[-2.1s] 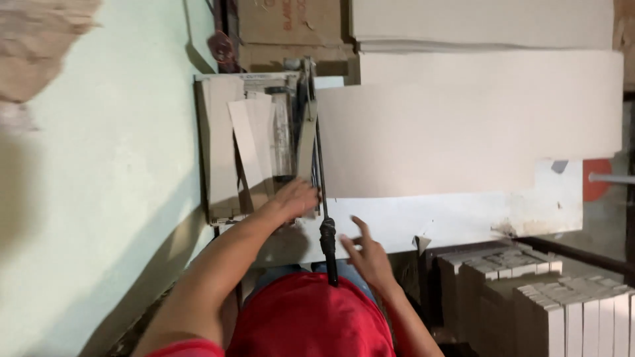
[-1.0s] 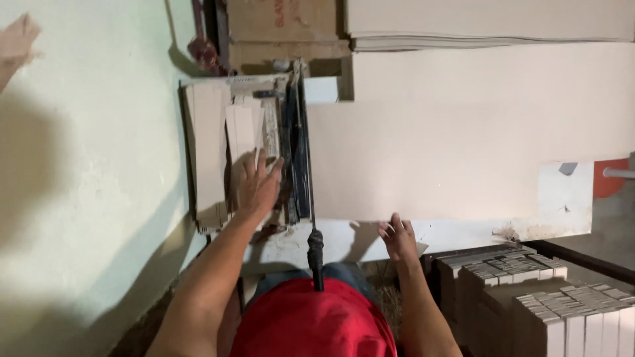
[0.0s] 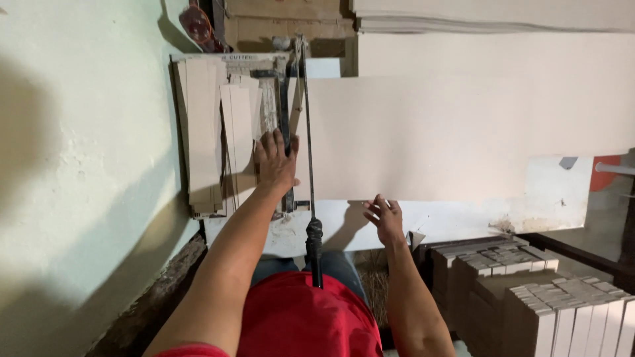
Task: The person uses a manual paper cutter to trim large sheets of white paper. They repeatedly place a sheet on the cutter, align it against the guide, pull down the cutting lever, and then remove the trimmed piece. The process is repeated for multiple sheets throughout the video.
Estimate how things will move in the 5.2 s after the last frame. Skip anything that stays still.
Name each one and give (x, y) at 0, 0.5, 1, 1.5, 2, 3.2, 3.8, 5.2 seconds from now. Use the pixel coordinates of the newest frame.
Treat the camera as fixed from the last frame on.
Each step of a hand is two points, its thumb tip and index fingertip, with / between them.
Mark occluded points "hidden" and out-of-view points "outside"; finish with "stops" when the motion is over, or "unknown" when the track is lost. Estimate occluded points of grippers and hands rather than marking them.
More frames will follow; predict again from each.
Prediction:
large off-white paper sheet: (412, 138) (411, 141) (411, 141) (429, 147) (420, 158) (417, 147) (412, 159) (412, 142)
narrow paper strip: hidden hidden (297, 138) (242, 146) (239, 146) hidden hidden hidden
narrow paper strip: hidden hidden hidden hidden hidden (304, 135) (239, 147) (242, 140)
left hand: (299, 181)/(296, 142) (294, 180)/(294, 138) (310, 189)/(307, 182) (255, 195)/(256, 190) (273, 191)/(274, 179) (299, 188)/(308, 156) (260, 200)/(262, 196) (301, 187)/(305, 149)
right hand: (378, 194)/(375, 199) (307, 247)/(318, 215) (320, 227)/(329, 209) (319, 200)/(319, 190) (378, 204)/(379, 212) (300, 249)/(327, 216) (372, 205)/(374, 212) (304, 251)/(329, 217)

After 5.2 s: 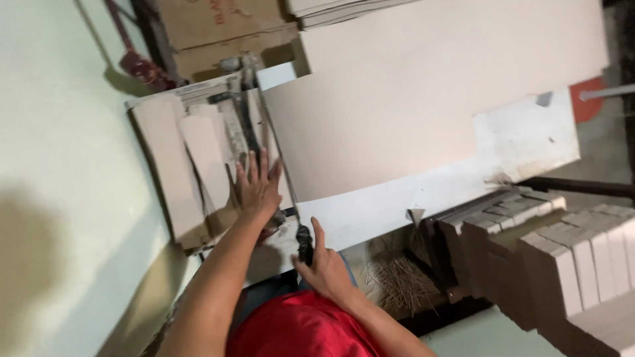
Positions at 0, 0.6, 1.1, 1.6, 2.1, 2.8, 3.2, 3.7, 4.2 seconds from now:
large off-white paper sheet: (375, 125) (378, 134) (360, 127) (360, 127) (360, 127) (405, 140) (444, 144) (409, 128) (374, 146)
narrow paper strip: (270, 147) (219, 176) (208, 171) hidden hidden hidden hidden hidden hidden
narrow paper strip: hidden hidden hidden (266, 147) (264, 168) (206, 167) (209, 166) (213, 170) hidden
left hand: (282, 197)/(274, 160) (244, 219)/(249, 214) (279, 193)/(262, 157) (276, 196)/(263, 155) (291, 212)/(285, 214) (233, 174)/(200, 153) (222, 176)/(200, 150) (256, 227)/(232, 201) (262, 229)/(251, 203)
right hand: (296, 259)/(313, 219) (364, 186)/(364, 193) (332, 191)/(333, 201) (304, 244)/(305, 218) (335, 209)/(335, 206) (470, 173)/(471, 179) (569, 103)/(556, 117) (409, 175)/(414, 183) (354, 201)/(358, 206)

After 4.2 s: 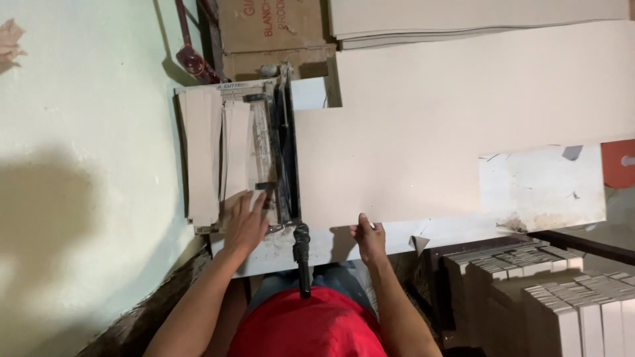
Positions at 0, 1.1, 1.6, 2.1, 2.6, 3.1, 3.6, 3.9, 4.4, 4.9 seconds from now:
large off-white paper sheet: (388, 164) (369, 141) (369, 141) (369, 141) (359, 143) (363, 141) (363, 141) (363, 141) (356, 147) (356, 140)
narrow paper strip: hidden hidden (287, 146) (248, 155) (235, 150) hidden hidden hidden hidden hidden
narrow paper strip: hidden hidden hidden hidden hidden hidden (287, 146) (265, 162) (224, 165) (224, 165)
left hand: (268, 218)/(263, 193) (282, 191)/(282, 152) (288, 193)/(283, 152) (266, 210)/(267, 211) (285, 192)/(283, 156) (286, 195)/(280, 156) (295, 196)/(294, 191) (258, 216)/(255, 217) (272, 197)/(275, 181) (287, 193)/(280, 154)
right hand: (360, 214)/(363, 219) (279, 254)/(304, 218) (287, 252)/(307, 221) (362, 199)/(369, 209) (343, 199)/(342, 204) (283, 253)/(305, 222) (293, 242)/(313, 218) (364, 198)/(373, 208) (349, 202)/(349, 204) (291, 235)/(312, 212)

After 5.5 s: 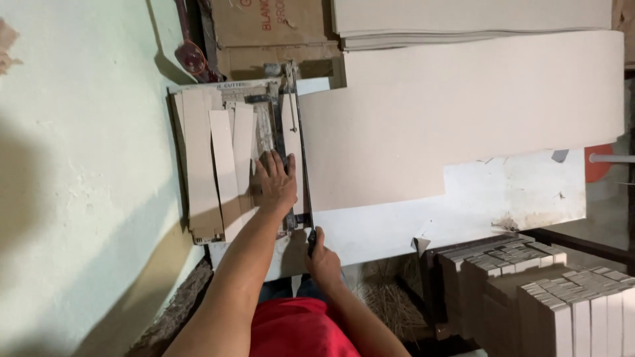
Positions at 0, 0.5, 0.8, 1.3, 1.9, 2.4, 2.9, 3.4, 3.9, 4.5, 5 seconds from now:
paper cutter lever with black handle: (313, 233) (311, 231) (315, 246) (317, 245) (317, 245) (318, 246) (317, 243) (317, 245) (317, 245) (315, 238) (322, 246)
large off-white paper sheet: (374, 146) (374, 146) (374, 146) (374, 146) (362, 155) (362, 153) (362, 153) (368, 156) (360, 154) (360, 148) (360, 148)
narrow paper strip: (294, 152) (294, 152) (293, 157) (229, 169) (239, 165) hidden hidden hidden hidden hidden hidden
narrow paper strip: hidden hidden hidden hidden hidden hidden (297, 154) (231, 164) stops
left hand: (295, 200)/(291, 156) (294, 198)/(291, 157) (292, 213)/(299, 205) (250, 199)/(258, 176) (293, 195)/(290, 166) (296, 203)/(286, 170) (295, 202)/(304, 164) (262, 218)/(262, 221) (303, 203)/(300, 170) (295, 204)/(295, 158) (295, 183)/(296, 185)
right hand: (309, 254)/(319, 230) (313, 253)/(320, 226) (307, 258)/(319, 233) (375, 206)/(380, 211) (362, 209)/(360, 212) (316, 256)/(328, 223) (306, 265)/(328, 231) (370, 207)/(375, 213) (355, 207)/(353, 210) (312, 264)/(323, 230) (318, 262)/(330, 235)

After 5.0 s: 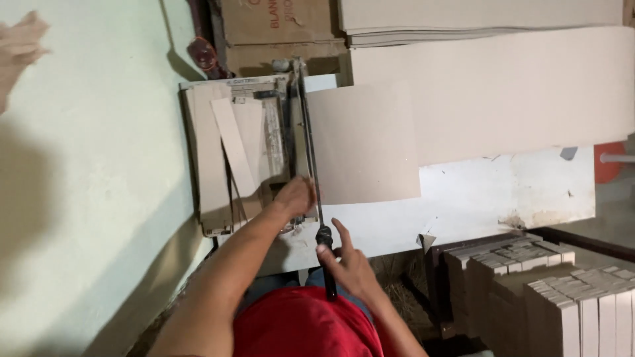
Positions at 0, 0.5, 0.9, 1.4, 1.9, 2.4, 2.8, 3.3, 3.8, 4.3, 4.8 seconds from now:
paper cutter lever with black handle: (323, 235) (321, 235) (321, 235) (321, 235) (319, 224) (323, 237) (323, 237) (323, 237) (323, 237) (320, 233) (317, 224)
large off-white paper sheet: (362, 144) (362, 144) (357, 169) (352, 141) (352, 141) (352, 141) (355, 148) (359, 146) (345, 148) (343, 141) (343, 141)
narrow paper strip: (302, 154) (244, 159) (248, 153) (247, 154) hidden hidden hidden hidden hidden hidden hidden
narrow paper strip: hidden hidden hidden hidden (301, 145) (301, 162) (251, 159) (245, 157) hidden hidden hidden
left hand: (299, 176)/(300, 178) (264, 193)/(262, 167) (257, 173)/(258, 155) (304, 195)/(296, 157) (301, 195)/(298, 153) (309, 205)/(299, 212) (258, 215)/(261, 213) (271, 207)/(271, 200) (308, 195)/(301, 163) (302, 195)/(292, 165) (301, 195)/(297, 155)
right hand: (319, 250)/(332, 225) (372, 193)/(381, 201) (373, 215)/(373, 222) (352, 198)/(349, 211) (317, 246)/(326, 218) (334, 179)/(327, 179) (317, 161)/(312, 165) (367, 197)/(369, 204) (351, 202)/(348, 206) (303, 256)/(326, 221) (316, 248)/(323, 220)

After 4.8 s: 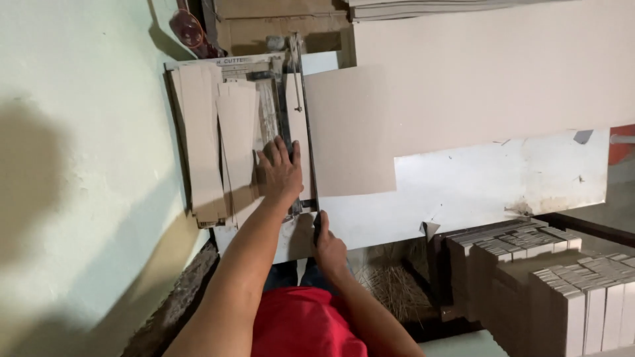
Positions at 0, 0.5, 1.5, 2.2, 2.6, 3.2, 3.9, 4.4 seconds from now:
paper cutter lever with black handle: (317, 218) (323, 234) (323, 234) (321, 231) (323, 232) (323, 232) (325, 229) (321, 226)
large off-white paper sheet: (350, 131) (350, 131) (350, 131) (350, 131) (346, 139) (327, 143) (331, 134) (331, 134)
narrow paper strip: (299, 134) (295, 153) (232, 159) (232, 159) (232, 159) hidden hidden hidden
narrow paper strip: hidden hidden hidden (299, 133) (265, 150) (242, 151) (243, 143) hidden
left hand: (301, 189)/(297, 147) (305, 206)/(302, 209) (303, 191)/(293, 145) (301, 188)/(307, 149) (287, 215)/(281, 213) (256, 174)/(256, 149) (302, 186)/(291, 144) (303, 185)/(298, 137)
right hand: (317, 243)/(325, 215) (341, 227)/(342, 219) (338, 198)/(337, 212) (313, 250)/(332, 216) (357, 195)/(361, 198) (343, 198)/(341, 202) (313, 234)/(326, 212) (317, 242)/(327, 216)

